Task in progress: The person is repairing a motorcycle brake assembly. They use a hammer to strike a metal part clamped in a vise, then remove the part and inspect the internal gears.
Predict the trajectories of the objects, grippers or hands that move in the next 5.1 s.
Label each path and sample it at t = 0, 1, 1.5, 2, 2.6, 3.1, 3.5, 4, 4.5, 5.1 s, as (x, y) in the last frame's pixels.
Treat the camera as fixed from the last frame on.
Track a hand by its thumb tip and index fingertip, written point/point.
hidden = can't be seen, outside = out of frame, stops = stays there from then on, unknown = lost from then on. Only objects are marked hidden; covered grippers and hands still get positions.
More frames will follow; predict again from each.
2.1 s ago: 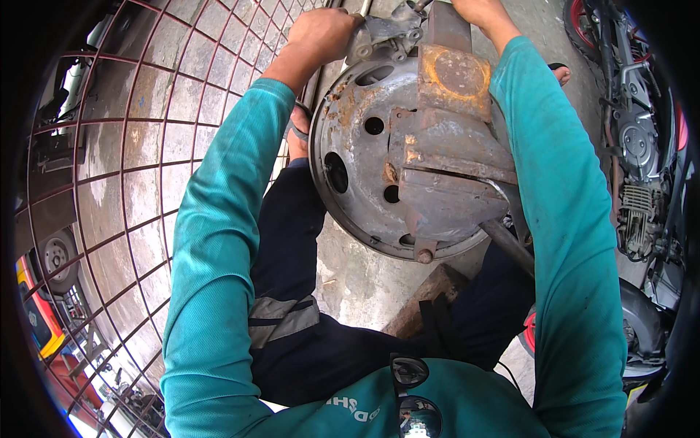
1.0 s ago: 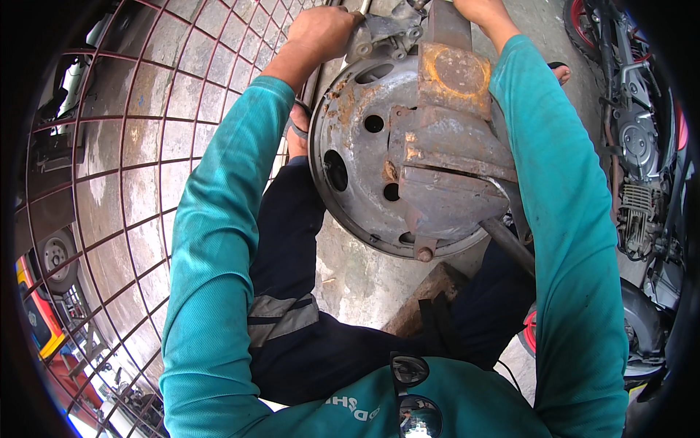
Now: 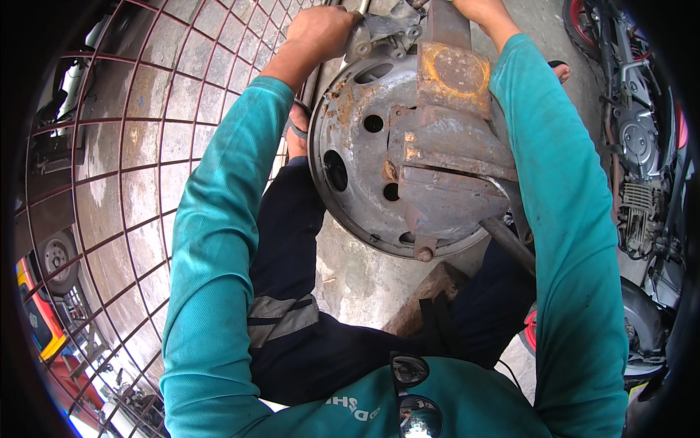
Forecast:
grey metal gear housing with shaft: (384, 32) (384, 32) (384, 32) (384, 31) (384, 31) (384, 31) (384, 31) (383, 31) (378, 32) (346, 57)
left hand: (342, 34)/(360, 17) (351, 32)/(353, 24) (350, 32)/(353, 24) (349, 32)/(353, 24) (349, 32)/(354, 23) (349, 32)/(353, 24) (349, 32)/(353, 24) (349, 32)/(352, 24) (338, 31)/(351, 20) (300, 42)/(313, 30)
right hand: outside outside outside outside outside outside outside outside outside (455, 33)/(451, 36)

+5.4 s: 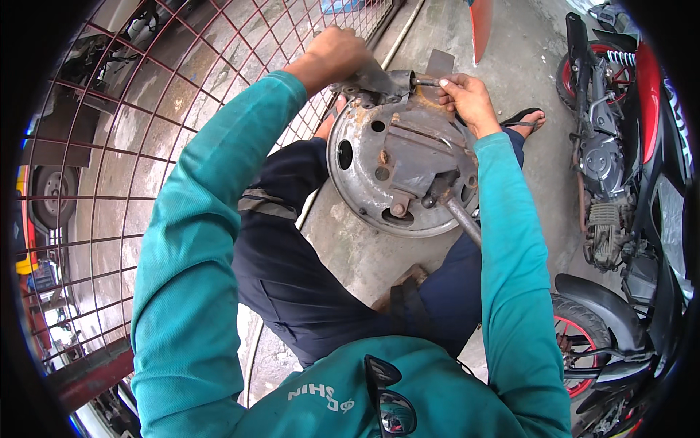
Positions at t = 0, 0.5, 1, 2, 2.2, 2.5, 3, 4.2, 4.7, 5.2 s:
ball-peen hammer with metal handle: (460, 214) (460, 214) (460, 214) (460, 214) (460, 214) (460, 214) (462, 218) (449, 79) (441, 77) (450, 79)
left hand: (349, 65)/(357, 60) (346, 63)/(354, 54) (340, 60)/(334, 26) (358, 37)/(360, 39) (363, 37)/(363, 41) stops
right hand: (440, 81)/(438, 83) (436, 90)/(435, 93) (437, 89)/(437, 94) (444, 93)/(444, 94) (443, 94)/(444, 94) (468, 98)/(468, 97) (473, 241)/(484, 226) (491, 135)/(502, 127) stops

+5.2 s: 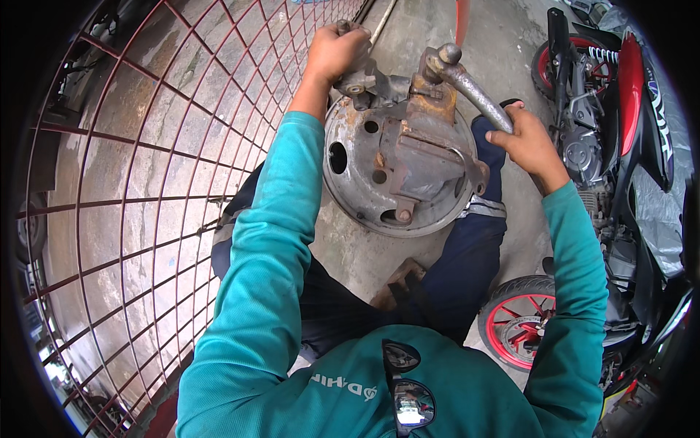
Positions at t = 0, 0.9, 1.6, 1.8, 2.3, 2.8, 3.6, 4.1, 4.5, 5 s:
grey metal gear housing with shaft: (372, 83) (375, 84) (372, 82) (373, 81) (359, 77) (366, 84) (372, 84) (377, 83) (356, 49) (366, 75)
ball-peen hammer with metal handle: (472, 92) (472, 108) (610, 19) (490, 105) (592, 210) (503, 246) (477, 100) (549, 89) (616, 88) (489, 238)
left hand: (368, 33)/(366, 36) (371, 35)/(369, 38) (368, 33)/(369, 39) (366, 29)/(366, 33) (337, 30)/(341, 32) (361, 36)/(358, 39) (363, 43)/(366, 41) (360, 42)/(361, 43) (337, 5)/(336, 4) (294, 47)/(308, 49)
right hand: (494, 139)/(504, 128) (499, 154)/(505, 144) unknown

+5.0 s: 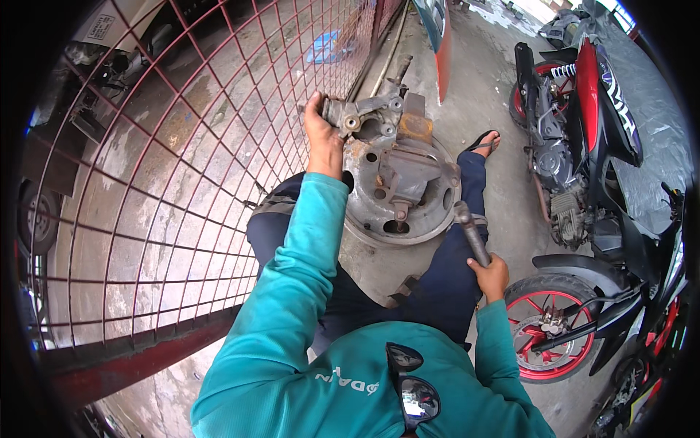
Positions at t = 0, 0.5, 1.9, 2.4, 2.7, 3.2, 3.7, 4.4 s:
grey metal gear housing with shaft: (364, 114) (358, 129) (354, 127) (362, 117) (368, 120) (377, 114) (390, 112) (374, 114)
ball-peen hammer with metal handle: (472, 235) (442, 227) (449, 223) stops
left hand: (315, 93)/(324, 95) (300, 122)/(316, 123) (302, 113)/(317, 114) (324, 97)/(335, 101) (337, 93)/(346, 99) (343, 89)/(356, 94) (350, 83)/(355, 86) (354, 97)/(345, 98)
right hand: (472, 260)/(485, 262) (431, 247)/(438, 235) (371, 266)/(372, 263) (426, 73)/(426, 73) (418, 81)/(423, 78) (416, 90)/(416, 90) (428, 81)/(430, 83) (413, 87)/(414, 87)

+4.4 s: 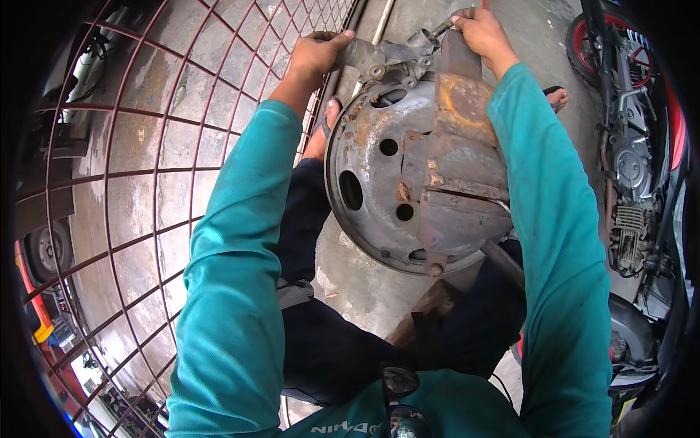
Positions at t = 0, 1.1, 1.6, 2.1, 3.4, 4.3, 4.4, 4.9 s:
left hand: (351, 37)/(339, 38) (343, 69)/(358, 53) (346, 65)/(362, 45) stops

